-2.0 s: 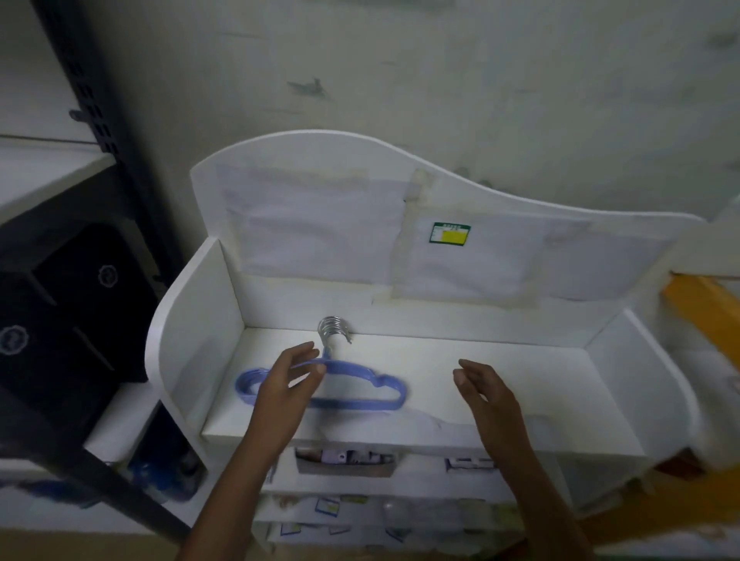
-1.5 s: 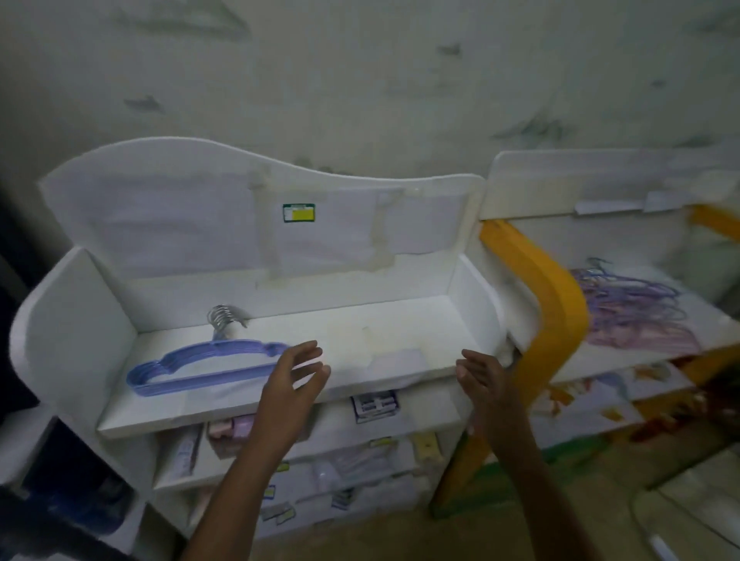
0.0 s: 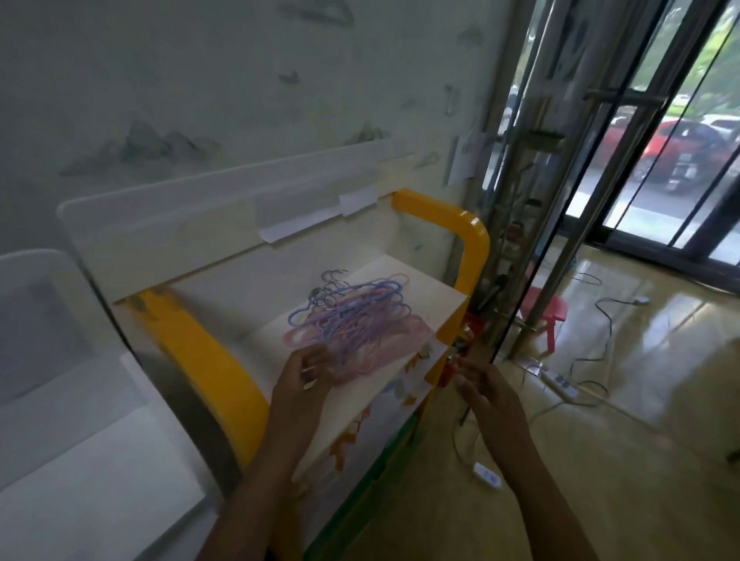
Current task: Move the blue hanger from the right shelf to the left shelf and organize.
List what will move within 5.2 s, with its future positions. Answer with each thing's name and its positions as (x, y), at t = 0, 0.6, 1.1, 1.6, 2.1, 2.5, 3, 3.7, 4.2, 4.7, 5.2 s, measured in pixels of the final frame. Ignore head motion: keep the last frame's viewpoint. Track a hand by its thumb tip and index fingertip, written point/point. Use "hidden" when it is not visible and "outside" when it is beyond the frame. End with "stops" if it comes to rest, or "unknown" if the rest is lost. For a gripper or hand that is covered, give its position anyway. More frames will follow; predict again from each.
blue hanger: hidden (349, 296) (349, 296) (347, 294) (351, 286) (347, 276) (336, 274) (350, 267) (399, 290) (380, 373) outside
blue hanger: hidden hidden hidden hidden hidden hidden (343, 308) (364, 289) (397, 314) (357, 376) outside
left hand: (326, 370)/(329, 349) (314, 325)/(312, 308) (293, 326)/(288, 321) (296, 317)/(293, 315) (294, 311)/(297, 309) (291, 305)/(294, 302) (278, 308)/(279, 305) (289, 312)/(294, 304) (335, 357)/(333, 352) (298, 529)/(289, 520) unknown
right hand: (457, 381)/(457, 365) (417, 291)/(416, 281) (397, 284)/(395, 277) (397, 281)/(396, 274) (399, 270)/(399, 266) (407, 273)/(405, 267) (392, 285)/(393, 281) (413, 271)/(411, 266) (440, 281)/(433, 276) (408, 325)/(404, 315) (300, 492)/(288, 491)

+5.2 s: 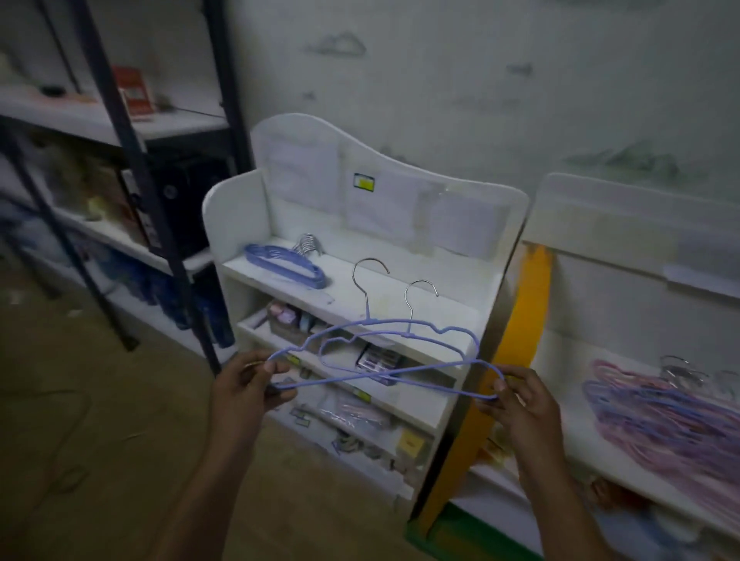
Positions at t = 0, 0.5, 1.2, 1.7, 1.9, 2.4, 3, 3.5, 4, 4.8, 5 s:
blue hanger: (372, 347) (277, 299) (277, 236) (265, 222) (262, 226) (267, 235) (280, 255) hidden hidden hidden hidden
blue hanger: (409, 362) (320, 310) (314, 252) (291, 241) (283, 246) (281, 259) hidden hidden hidden hidden hidden
left hand: (268, 365)/(275, 360) (178, 328)/(188, 321) (203, 248)/(209, 244) (198, 222)/(204, 222) (200, 223)/(206, 223) (218, 228)/(220, 225) (239, 242)/(242, 241) (244, 242)/(249, 239) (245, 248)/(256, 243) (254, 253)/(265, 252) (254, 251)/(264, 252)
right hand: (498, 384)/(494, 374) (387, 314)/(384, 306) (365, 255)/(363, 249) (331, 251)/(331, 246) (320, 256)/(321, 252) (316, 274)/(318, 268) (329, 274)/(329, 273) (316, 271)/(316, 268) (316, 269)/(319, 268) (318, 272)/(316, 275) (322, 274)/(317, 276)

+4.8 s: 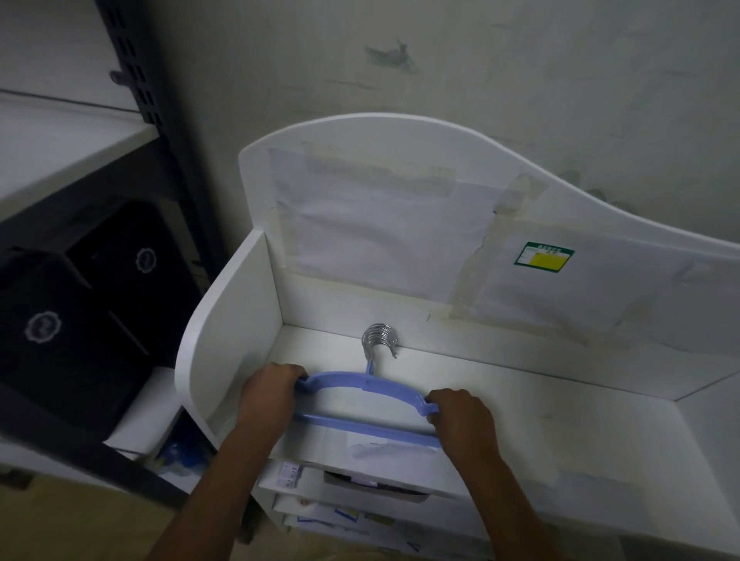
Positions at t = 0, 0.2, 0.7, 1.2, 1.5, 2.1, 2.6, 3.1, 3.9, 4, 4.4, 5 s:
left hand: (290, 390)/(305, 376) (290, 386)/(304, 378) (300, 376)/(307, 361) (458, 455)/(460, 426) outside outside outside outside outside outside outside outside
right hand: (439, 412)/(434, 413) (448, 413)/(438, 417) (448, 408)/(447, 401) (647, 501)/(646, 476) outside outside outside outside outside outside outside outside

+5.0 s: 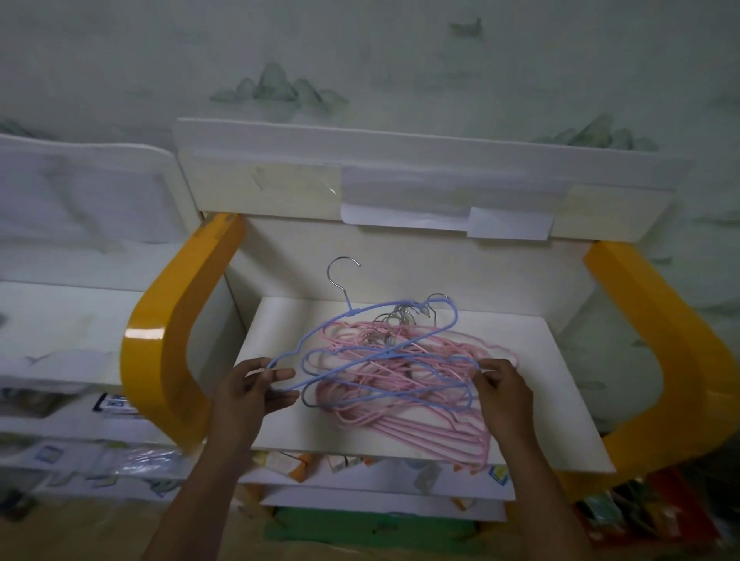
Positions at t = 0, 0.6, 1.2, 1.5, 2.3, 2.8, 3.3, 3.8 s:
blue hanger: (361, 337) (331, 338) (106, 394) outside outside outside outside outside
blue hanger: (393, 384) (386, 370) (226, 414) (57, 464) outside outside outside outside
left hand: (265, 372)/(275, 365) (223, 375)/(233, 365) outside outside outside outside outside outside
right hand: (476, 375)/(477, 368) (479, 378)/(477, 368) (339, 407)/(332, 391) (174, 449)/(172, 432) outside outside outside outside

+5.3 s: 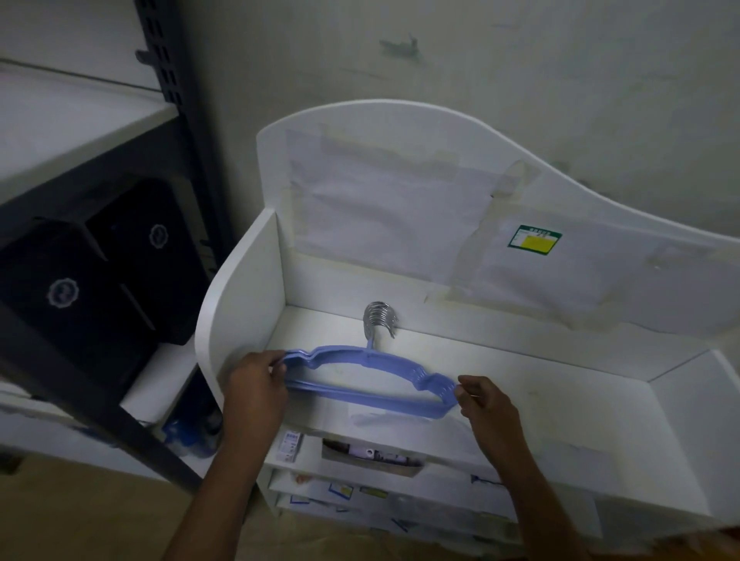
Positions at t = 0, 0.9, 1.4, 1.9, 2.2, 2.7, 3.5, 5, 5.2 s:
left hand: (278, 365)/(285, 355) (286, 362)/(304, 349) (290, 359)/(310, 352) (293, 360)/(309, 350) (319, 343)/(331, 325) (516, 459)/(517, 417) outside outside outside
right hand: (460, 389)/(459, 381) (448, 391)/(443, 393) (438, 384)/(436, 389) (431, 385)/(429, 391) (469, 384)/(468, 376) (700, 511)/(708, 481) outside outside outside

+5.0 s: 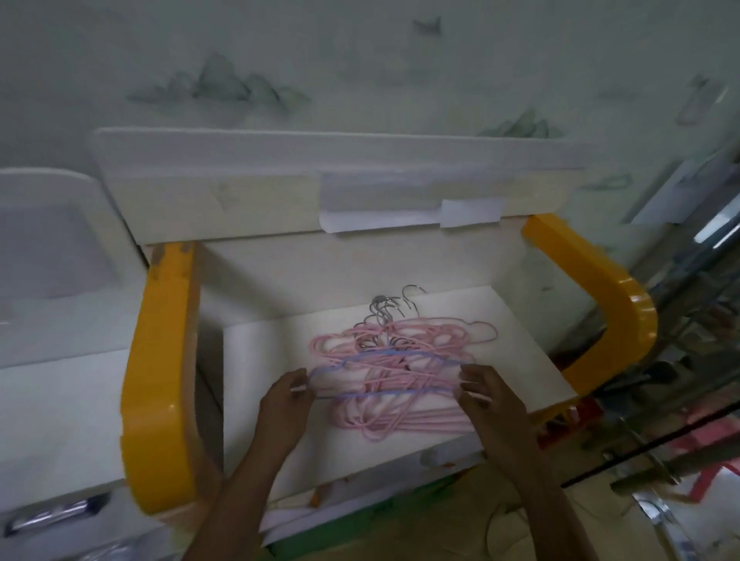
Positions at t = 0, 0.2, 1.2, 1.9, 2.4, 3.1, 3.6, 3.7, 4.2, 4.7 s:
blue hanger: (386, 372) (386, 372) (405, 344) (404, 312) (410, 309) (416, 375) (290, 544) outside outside outside
pink hanger: hidden hidden hidden (414, 342) (423, 336) (458, 385) (358, 504) (304, 537) outside outside
left hand: (308, 394)/(304, 376) (307, 385)/(307, 375) (318, 359)/(329, 352) (334, 313)/(345, 308) (337, 309)/(347, 305) (329, 439)/(338, 422) outside outside unknown
right hand: (457, 392)/(459, 371) (461, 375)/(461, 356) (505, 347)/(504, 333) (491, 335)/(486, 336) (495, 330)/(493, 324) (539, 364)/(532, 359) (455, 429)/(451, 420) (416, 450)/(413, 446) outside outside

